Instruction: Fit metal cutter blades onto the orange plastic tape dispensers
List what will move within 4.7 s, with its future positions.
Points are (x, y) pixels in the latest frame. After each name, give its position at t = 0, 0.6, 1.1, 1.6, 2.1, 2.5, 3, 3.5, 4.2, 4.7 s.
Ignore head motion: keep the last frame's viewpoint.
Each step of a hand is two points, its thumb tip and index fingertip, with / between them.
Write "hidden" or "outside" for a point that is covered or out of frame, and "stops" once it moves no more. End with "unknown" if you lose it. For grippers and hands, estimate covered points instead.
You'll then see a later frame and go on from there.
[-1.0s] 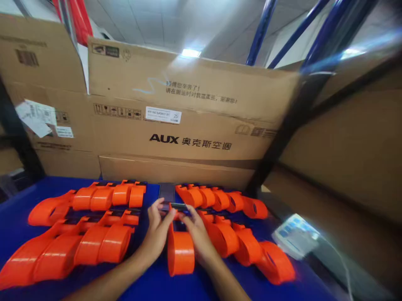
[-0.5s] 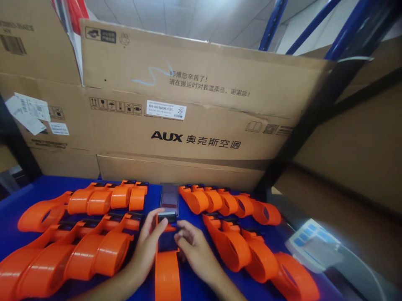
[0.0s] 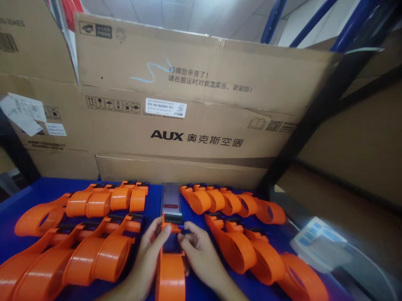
orange tape dispenser: (171, 268) (169, 268) (170, 268) (173, 269) (174, 268) (174, 269) (174, 268) (162, 269) (162, 266) (164, 270)
translucent blue plastic strip: hidden hidden hidden hidden hidden hidden hidden (180, 241) outside outside
left hand: (170, 226)/(169, 217) (167, 221)/(167, 214) (167, 222)/(167, 213) (169, 223)/(170, 213) (170, 224)/(171, 214) (170, 223)/(168, 213) (167, 220)/(169, 212) (158, 216)/(161, 213) (163, 216)/(164, 211) (166, 218)/(164, 215)
right hand: (175, 231)/(176, 231) (174, 229)/(172, 234) (178, 230)/(172, 237) (180, 230)/(172, 238) (181, 231)/(179, 246) (182, 230)/(175, 238) (180, 230)/(173, 235) (177, 244)/(175, 248) (183, 263)/(180, 268) (183, 243)/(177, 235)

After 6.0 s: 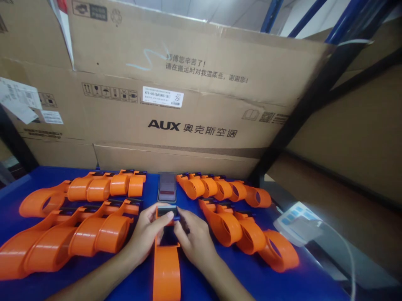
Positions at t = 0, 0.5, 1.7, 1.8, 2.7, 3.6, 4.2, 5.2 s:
orange tape dispenser: (166, 262) (162, 256) (163, 257) (164, 256) (167, 256) (157, 255) (160, 258) (163, 255)
left hand: (173, 211)/(172, 209) (168, 205)/(168, 205) (170, 207)/(170, 207) (170, 206)/(171, 205) (172, 208)/(172, 212) (164, 202)/(166, 205) stops
right hand: (176, 221)/(171, 208) (204, 202)/(198, 197) (176, 222)/(172, 203) (178, 223)/(172, 202) (178, 220)/(175, 208) (187, 211)/(186, 201) (183, 212)/(180, 201) (182, 207)/(178, 202)

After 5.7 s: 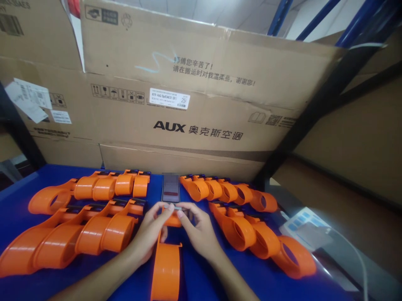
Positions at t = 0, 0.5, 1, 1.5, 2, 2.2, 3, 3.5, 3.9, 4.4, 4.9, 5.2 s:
orange tape dispenser: (166, 261) (171, 258) (167, 250) (154, 244) (166, 229) (164, 230) (154, 185) (159, 185) stops
orange tape dispenser: (141, 185) (141, 185) (141, 185) (141, 185) (141, 185) (141, 185) (141, 185) (141, 185) (141, 186) (138, 170) (184, 216) (189, 218)
metal cutter blade: (177, 208) (177, 205) (185, 202) hidden hidden hidden hidden (171, 217) stops
left hand: (172, 204)/(173, 210) (177, 213)/(176, 207) (172, 206)/(170, 200) (162, 201)/(161, 203) (154, 193)/(157, 193) (151, 191)/(159, 188) (174, 212)/(164, 231) (194, 268)/(191, 262) (142, 194)/(153, 174) (137, 179)/(147, 160) (177, 236)/(203, 215) (178, 193)/(174, 175)
right hand: (179, 211)/(176, 206) (183, 205)/(182, 210) (191, 202)/(190, 205) (177, 216)/(175, 216) (169, 264)/(173, 213) (168, 258)/(171, 215) (157, 198)/(158, 175) (181, 197)/(177, 195) (185, 195)/(180, 191) (187, 194)/(181, 191) (190, 191)/(185, 180) (191, 194)/(186, 187)

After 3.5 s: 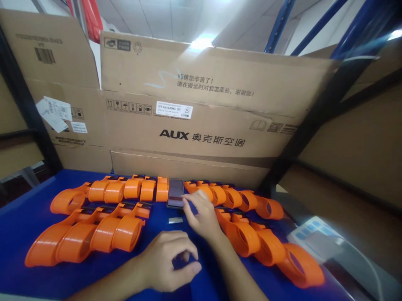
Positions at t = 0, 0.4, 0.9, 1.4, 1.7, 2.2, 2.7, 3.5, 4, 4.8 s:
orange tape dispenser: (148, 190) (147, 190) (145, 174) (188, 218) (192, 222) (181, 230) (182, 233) (169, 236) (177, 239) (183, 244)
translucent blue plastic strip: hidden hidden hidden hidden hidden hidden hidden (202, 249) (209, 283) (209, 283)
left hand: (197, 269)/(195, 263) (149, 198)/(159, 179) (144, 184)/(153, 165) (181, 238)/(205, 217) (182, 197)/(178, 180) (179, 197)/(178, 190) (179, 197)/(176, 187) (173, 195)/(174, 190) (177, 198)/(175, 190) (186, 202)/(183, 200)
right hand: (185, 201)/(181, 199) (189, 199)/(184, 195) (191, 198)/(185, 195) (194, 196)/(189, 185) (195, 198)/(190, 191) (188, 208)/(191, 214) (191, 210)/(192, 216) (203, 237)/(204, 238) (195, 211)/(191, 202) (190, 209)/(185, 202)

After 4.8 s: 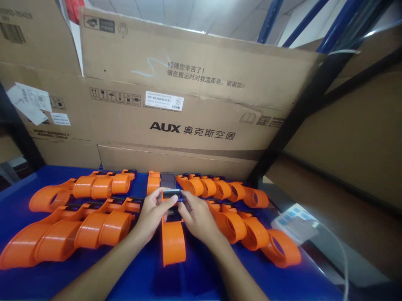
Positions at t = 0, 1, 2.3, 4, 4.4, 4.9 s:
orange tape dispenser: (173, 235) (173, 233) (168, 236) (164, 234) (167, 237) (165, 238)
left hand: (176, 195)/(174, 193) (174, 192)/(172, 192) (170, 191)/(169, 191) (157, 184)/(160, 197) (164, 187)/(164, 198) (168, 189)/(167, 195)
right hand: (180, 201)/(176, 195) (178, 211)/(174, 187) (184, 202)/(181, 203) (171, 204)/(169, 201) (169, 204)/(168, 205) (178, 193)/(175, 193)

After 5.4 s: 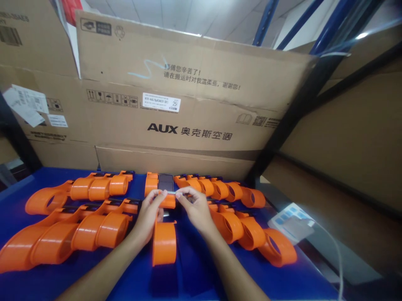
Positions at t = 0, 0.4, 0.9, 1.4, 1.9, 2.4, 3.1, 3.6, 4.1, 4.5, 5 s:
orange tape dispenser: (165, 236) (161, 234) (159, 242) (159, 244) (161, 240) (181, 236) (135, 178) (134, 180) (137, 185) stops
orange tape dispenser: (119, 185) (119, 185) (119, 185) (119, 185) (119, 185) (119, 185) hidden hidden hidden (120, 172) (166, 195)
metal cutter blade: (171, 192) (181, 190) hidden hidden hidden hidden hidden hidden hidden hidden hidden
left hand: (167, 190)/(164, 196) (164, 188)/(159, 197) (167, 193)/(164, 200) (167, 194)/(166, 201) (166, 192)/(165, 198) (179, 221)/(177, 193) (128, 187)/(139, 167) (132, 189)/(138, 171) unknown
right hand: (178, 192)/(177, 193) (188, 187)/(186, 189) (171, 210)/(168, 214) (169, 212)/(167, 219) (177, 197)/(171, 197) (182, 191)/(180, 192) (192, 183)/(182, 187) (191, 183)/(183, 188) (190, 184)/(182, 189) (193, 182)/(185, 188) (184, 187)/(179, 187)

